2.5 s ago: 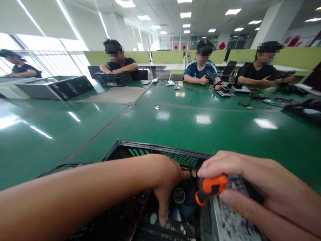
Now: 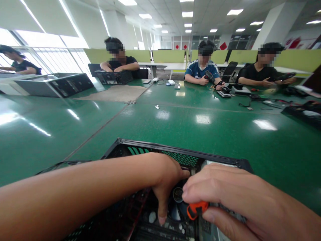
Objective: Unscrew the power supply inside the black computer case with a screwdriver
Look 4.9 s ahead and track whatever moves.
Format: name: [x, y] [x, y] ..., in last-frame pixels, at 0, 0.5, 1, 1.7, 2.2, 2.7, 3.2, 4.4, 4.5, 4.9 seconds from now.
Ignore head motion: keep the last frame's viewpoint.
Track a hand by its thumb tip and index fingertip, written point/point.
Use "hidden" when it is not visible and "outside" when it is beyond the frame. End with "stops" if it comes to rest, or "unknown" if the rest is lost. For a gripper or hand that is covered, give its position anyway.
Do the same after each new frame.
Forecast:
orange and black screwdriver: [197, 210] [208, 226] [208, 189] [204, 167] [202, 170] [200, 167] [206, 173] [203, 215] [202, 212] [204, 215]
right hand: [207, 216]/[187, 215] outside/[208, 236] [219, 196]/[197, 181] [215, 171]/[196, 161] [209, 177]/[193, 166] [209, 169]/[193, 160] [211, 175]/[196, 171] [210, 226]/[198, 212] [209, 219]/[201, 214] [206, 225]/[212, 221]

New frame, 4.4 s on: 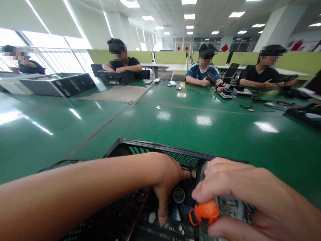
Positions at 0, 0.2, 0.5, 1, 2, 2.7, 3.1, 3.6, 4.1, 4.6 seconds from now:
orange and black screwdriver: [204, 213] [203, 210] [206, 214] [203, 191] hidden [211, 173] [212, 175] stops
left hand: [159, 218]/[192, 176] [161, 218]/[191, 175] [162, 221]/[193, 177] [163, 218]/[192, 187] [161, 222]/[193, 176] [163, 226]/[193, 178] [161, 222]/[192, 176] [161, 226]/[193, 177] [161, 222]/[193, 176] [162, 221]/[193, 181]
right hand: [211, 224]/[199, 210] [210, 218]/[202, 212] [207, 224]/[213, 219] [211, 187]/[202, 187] unknown

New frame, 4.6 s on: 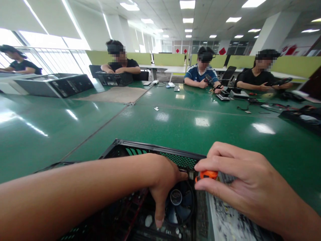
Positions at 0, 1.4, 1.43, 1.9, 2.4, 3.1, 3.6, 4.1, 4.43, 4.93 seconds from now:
orange and black screwdriver: [207, 176] [191, 209] [191, 209] [202, 227] [212, 185] [197, 170] [203, 175] [203, 171] [201, 170] [204, 173]
left hand: [157, 224]/[189, 183] [157, 225]/[185, 192] [157, 225]/[184, 193] [157, 225]/[190, 184] unknown
right hand: [201, 181]/[198, 177] [198, 210]/[178, 207] [198, 209]/[178, 207] outside/[205, 234] [219, 189]/[203, 170] [204, 174]/[186, 161] [199, 181]/[206, 177] [204, 178]/[200, 171] [205, 176]/[196, 169] [200, 182]/[204, 178]

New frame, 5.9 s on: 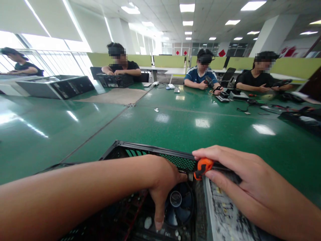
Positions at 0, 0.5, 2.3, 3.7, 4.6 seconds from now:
orange and black screwdriver: [203, 168] [198, 218] outside [200, 174] [199, 174]
left hand: [156, 227]/[189, 180] [156, 230]/[185, 196] unknown
right hand: [214, 174]/[194, 158] [211, 216]/[181, 208] outside [197, 183]/[196, 172] [196, 186]/[193, 173]

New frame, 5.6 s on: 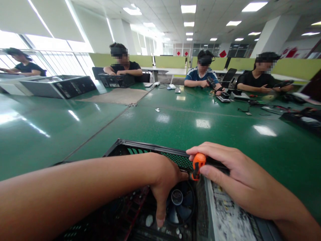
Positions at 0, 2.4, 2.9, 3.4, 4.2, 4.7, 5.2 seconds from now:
orange and black screwdriver: [198, 166] [204, 212] [206, 213] [208, 217] [204, 214] [207, 215] [205, 162]
right hand: [201, 170]/[190, 163] outside/[194, 218] outside/[194, 217] outside/[195, 227] outside/[194, 223] outside/[201, 221] [210, 171]/[197, 156]

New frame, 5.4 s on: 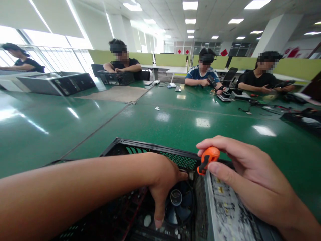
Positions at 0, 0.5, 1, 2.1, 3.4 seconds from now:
orange and black screwdriver: [208, 160] [201, 168] [200, 169] [206, 176] [209, 178]
left hand: [155, 220]/[191, 175] [156, 220]/[191, 180] [158, 223]/[189, 182] stops
right hand: [210, 164]/[199, 148] [203, 169]/[188, 154] [202, 175]/[192, 167] [198, 184]/[211, 173] [204, 187]/[215, 178]

